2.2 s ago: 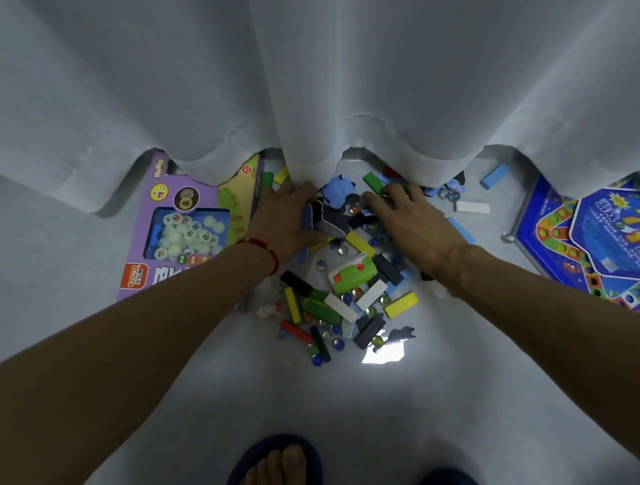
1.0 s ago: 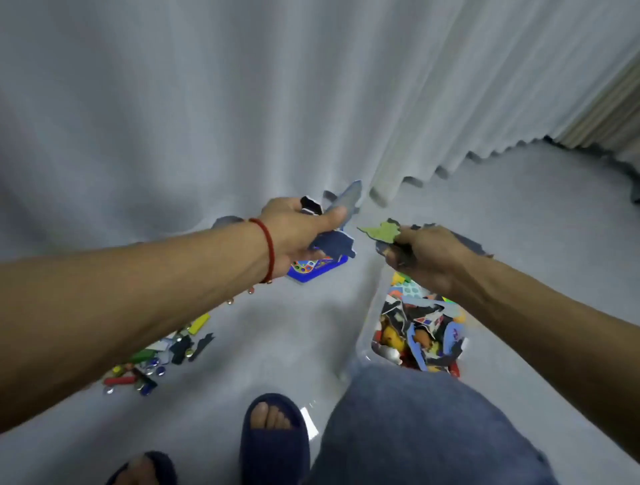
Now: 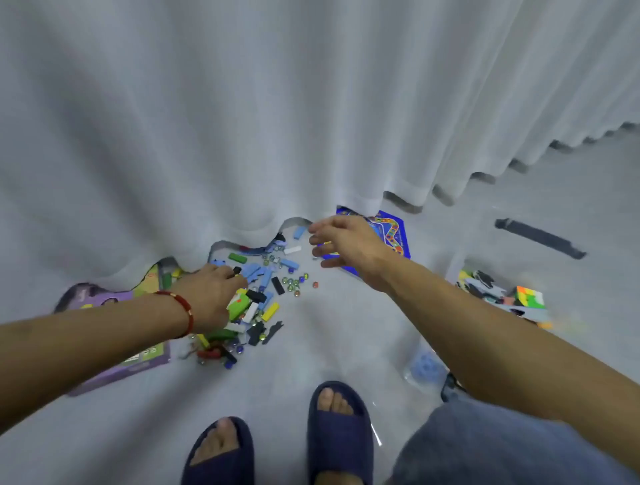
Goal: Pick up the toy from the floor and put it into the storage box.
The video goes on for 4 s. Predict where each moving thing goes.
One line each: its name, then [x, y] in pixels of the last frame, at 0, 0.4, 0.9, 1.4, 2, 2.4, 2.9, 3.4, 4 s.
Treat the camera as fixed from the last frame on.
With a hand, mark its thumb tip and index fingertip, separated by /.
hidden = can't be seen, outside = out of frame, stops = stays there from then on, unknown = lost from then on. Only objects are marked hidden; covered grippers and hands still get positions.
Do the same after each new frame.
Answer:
bunch of blue cutouts with a red block: [256, 249] [256, 249] [256, 249] [257, 249] [256, 256] [253, 245] [316, 214] [558, 253] hidden
left hand: [222, 307]/[244, 280] [206, 307]/[215, 276] [228, 236]/[227, 219] [249, 258]/[249, 241] [252, 266]/[248, 253] [245, 251]/[244, 243] [304, 218]/[307, 207] [531, 221]/[517, 220] [346, 219]/[353, 210]
right hand: [318, 234]/[311, 236] [284, 254]/[271, 236] [301, 225]/[298, 218] [260, 256]/[269, 246] [260, 269]/[264, 251] [267, 248]/[263, 242] [315, 222]/[326, 225] [561, 257]/[565, 257] [422, 226]/[415, 232]

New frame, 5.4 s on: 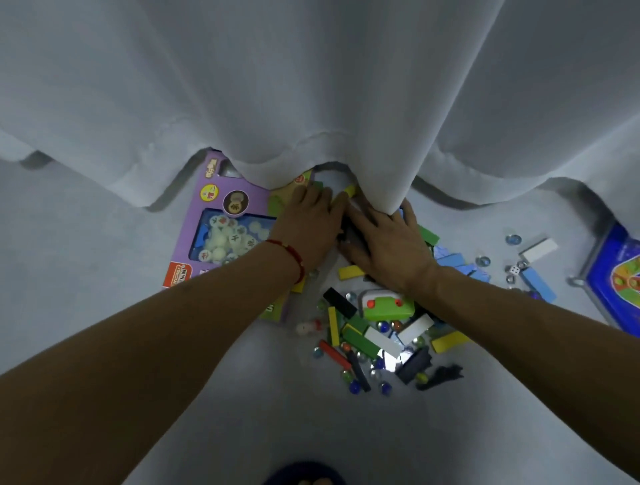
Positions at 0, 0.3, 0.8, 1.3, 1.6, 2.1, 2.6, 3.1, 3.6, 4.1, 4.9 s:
dark cardboard animal cutout: [350, 230] [381, 248] [396, 253] [549, 347] hidden hidden hidden hidden hidden hidden hidden
green and white toy with red knobs: [387, 306] [387, 306] [387, 306] [387, 306] [387, 306] [387, 306] [387, 306] [394, 304] [390, 285] [395, 282] [378, 272]
handful of cutouts and small blocks: hidden hidden hidden hidden hidden hidden hidden hidden [413, 315] [558, 319] [468, 287]
left hand: [331, 226]/[333, 194] [327, 255]/[336, 235] [382, 263]/[376, 235] [470, 284]/[462, 263] unknown
right hand: [342, 243]/[345, 208] [379, 264]/[386, 215] [399, 267]/[392, 229] [519, 274]/[503, 248] unknown

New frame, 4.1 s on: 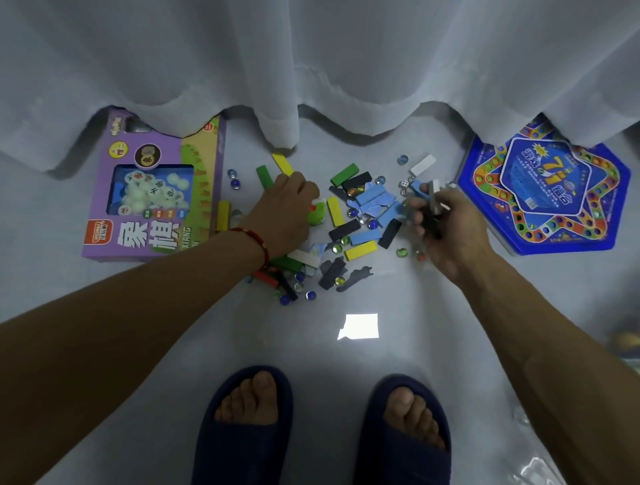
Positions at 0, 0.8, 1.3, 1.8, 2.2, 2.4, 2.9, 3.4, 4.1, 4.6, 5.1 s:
green and white toy with red knobs: [315, 213] [295, 203] [307, 235] outside outside hidden hidden hidden hidden hidden hidden
handful of cutouts and small blocks: [432, 208] [372, 204] [409, 189] outside outside hidden hidden hidden hidden hidden hidden
yellow block: [282, 164] [282, 164] [282, 164] [282, 164] [282, 164] [282, 164] [282, 164] [282, 164] [282, 164] [268, 158] [203, 222]
left hand: [298, 224]/[309, 197] [307, 219]/[306, 199] [317, 236]/[316, 213] unknown
right hand: [432, 195]/[417, 190] [370, 211]/[368, 186] [405, 193]/[411, 173] outside unknown

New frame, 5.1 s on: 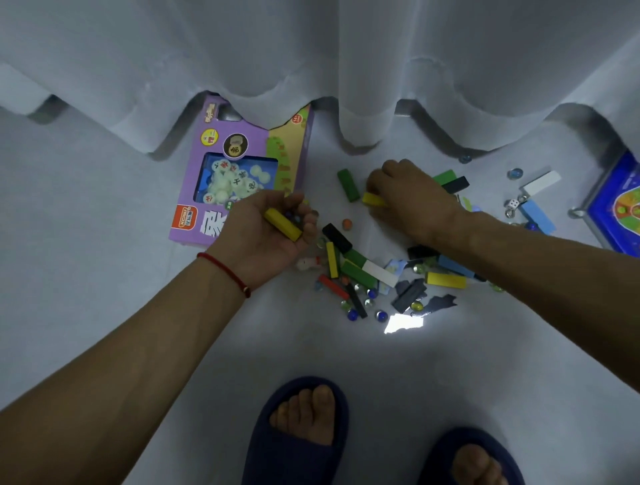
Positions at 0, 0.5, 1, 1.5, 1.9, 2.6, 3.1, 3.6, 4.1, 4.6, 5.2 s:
yellow block: [283, 224] [260, 244] [262, 268] [314, 279] hidden hidden hidden hidden hidden hidden hidden
yellow block: [374, 200] [325, 178] [256, 258] [313, 259] hidden hidden hidden hidden hidden hidden hidden
green block: [348, 185] [306, 214] [261, 244] [314, 235] hidden hidden hidden hidden hidden hidden hidden
small white figurine: [308, 263] [308, 263] [307, 264] [406, 227] hidden hidden hidden hidden hidden hidden hidden
red block: [334, 288] [334, 288] [334, 288] [334, 288] [334, 288] [334, 288] [334, 288] [334, 288] [334, 288] [320, 299] [300, 316]
black block: [356, 300] [356, 300] [356, 300] [356, 300] [356, 300] [356, 300] [356, 300] [356, 300] [356, 300] [407, 312] [375, 324]
left hand: [288, 197]/[304, 201] [264, 211]/[292, 217] [257, 226]/[271, 231] [293, 207]/[340, 221] unknown
right hand: [377, 208]/[379, 191] [323, 183]/[331, 170] [313, 252]/[325, 240] [403, 245]/[421, 223] unknown

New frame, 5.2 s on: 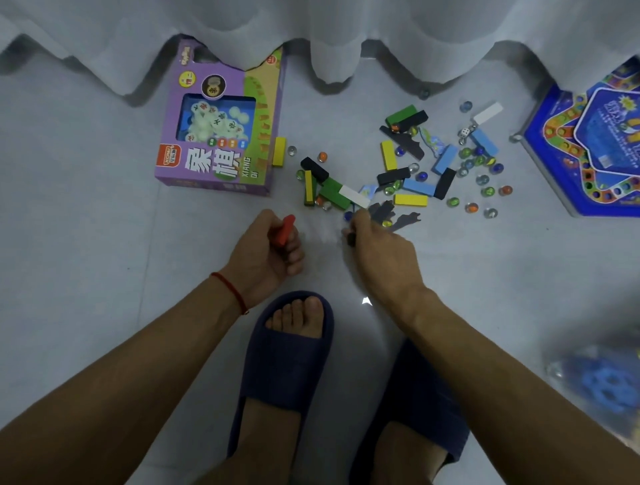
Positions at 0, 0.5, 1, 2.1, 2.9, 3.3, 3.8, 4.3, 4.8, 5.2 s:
red block: [285, 230] [325, 237] [298, 237] hidden hidden hidden hidden hidden hidden hidden
black block: [352, 239] [404, 251] hidden hidden hidden hidden hidden hidden hidden hidden
bunch of white and green blocks: [345, 197] [345, 197] [337, 198] outside hidden hidden hidden hidden hidden hidden
handful of glass marbles: hidden hidden hidden hidden [469, 189] [469, 189] [440, 195] [413, 201] [386, 207] [381, 206]
left hand: [284, 224]/[287, 240] [325, 227]/[333, 246] [305, 199]/[309, 227] unknown
right hand: [356, 232]/[359, 221] [394, 232]/[382, 238] [329, 202]/[356, 182] unknown

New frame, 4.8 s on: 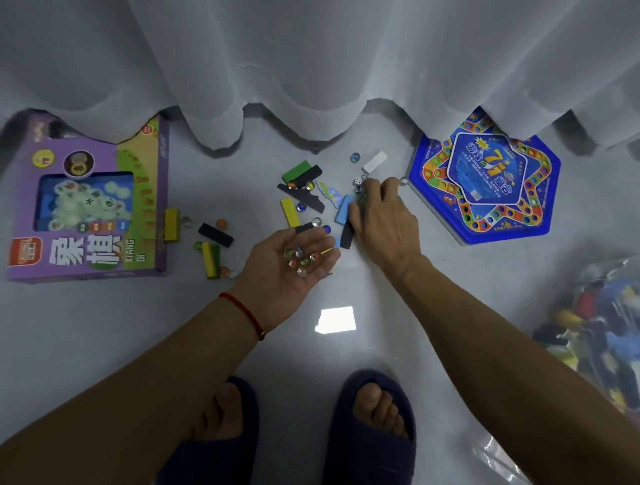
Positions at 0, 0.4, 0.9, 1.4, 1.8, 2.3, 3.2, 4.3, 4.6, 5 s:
handful of glass marbles: [302, 258] [296, 259] [306, 257] [333, 241] [314, 232] [344, 239] hidden hidden hidden hidden
light blue block: [378, 187] [378, 187] [378, 187] [378, 187] [380, 184] [410, 202] hidden hidden hidden hidden
black block: [347, 236] [347, 236] [347, 236] [347, 236] [347, 236] hidden hidden [369, 234] [314, 256] [293, 257]
left hand: [302, 231]/[329, 238] [294, 227]/[324, 237] [307, 228]/[334, 238] [325, 226]/[353, 226] [317, 202]/[337, 208] [350, 211]/[379, 219] outside [273, 290]/[286, 287] [304, 236]/[337, 247] [295, 224]/[322, 234]
right hand: [353, 199]/[369, 187] [359, 201]/[368, 198] [395, 187]/[378, 204] [321, 228]/[315, 227] [384, 188]/[394, 172] [412, 208]/[417, 209] outside [368, 235]/[369, 225] [311, 260]/[308, 244] [373, 178]/[366, 165]

